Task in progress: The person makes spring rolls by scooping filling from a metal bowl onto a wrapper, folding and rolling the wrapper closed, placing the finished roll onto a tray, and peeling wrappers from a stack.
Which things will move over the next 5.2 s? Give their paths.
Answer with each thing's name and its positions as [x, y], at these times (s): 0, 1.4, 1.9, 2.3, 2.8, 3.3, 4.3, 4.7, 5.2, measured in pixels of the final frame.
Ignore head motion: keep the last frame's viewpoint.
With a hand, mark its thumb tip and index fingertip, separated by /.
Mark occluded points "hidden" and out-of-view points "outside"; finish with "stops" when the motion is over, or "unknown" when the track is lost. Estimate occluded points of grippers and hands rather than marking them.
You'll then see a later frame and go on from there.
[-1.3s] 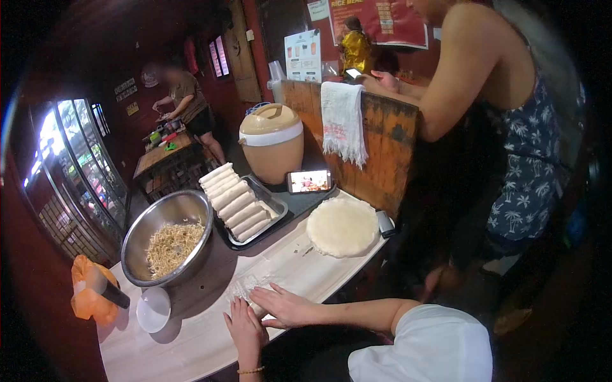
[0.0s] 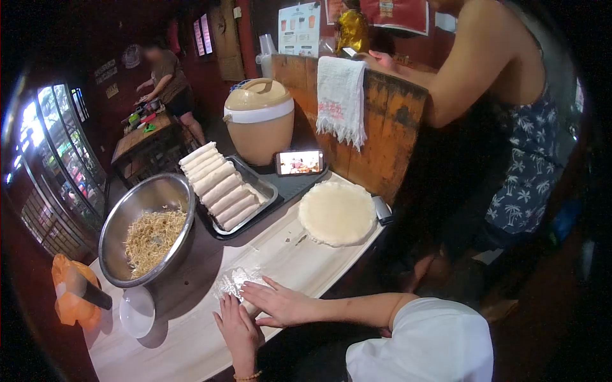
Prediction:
rolled spring roll: [251, 308] [250, 305] [245, 304] [235, 300] [223, 296] [253, 174] [258, 188] stops
left hand: [242, 308]/[233, 295] [240, 301]/[237, 297] [234, 304]/[233, 302] [233, 316]/[218, 296] [197, 284]/[182, 272] [193, 274]/[185, 266] [212, 284]/[195, 281] [315, 291]/[301, 263] [353, 274]/[355, 255]
right hand: [259, 321]/[244, 290] [256, 306]/[243, 297] [251, 302]/[245, 295] [238, 292]/[234, 287] [237, 299]/[228, 289] [255, 179]/[253, 162] [267, 184]/[270, 175] [332, 238]/[331, 226] [332, 227]/[333, 226]

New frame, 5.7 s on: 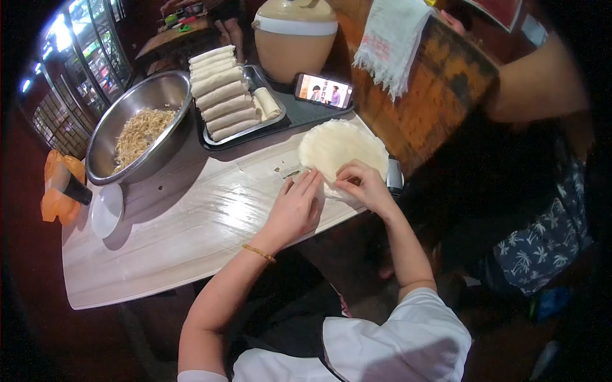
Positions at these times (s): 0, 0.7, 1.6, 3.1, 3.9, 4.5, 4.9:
thin round spring roll wrapper: [343, 153] [344, 153] [342, 152] [349, 109] [258, 195] [171, 227] [185, 224]
left hand: [316, 203]/[319, 172] [312, 201]/[317, 173] [315, 203]/[321, 174] [321, 208]/[328, 180] [211, 209]/[212, 200] [126, 216]/[129, 212] [148, 215]/[150, 213]
right hand: [339, 182]/[340, 178] [323, 180]/[331, 174] [334, 166]/[337, 165] [383, 4]/[386, 5] [262, 147]/[263, 148] [188, 179]/[189, 175] [201, 184]/[204, 182]

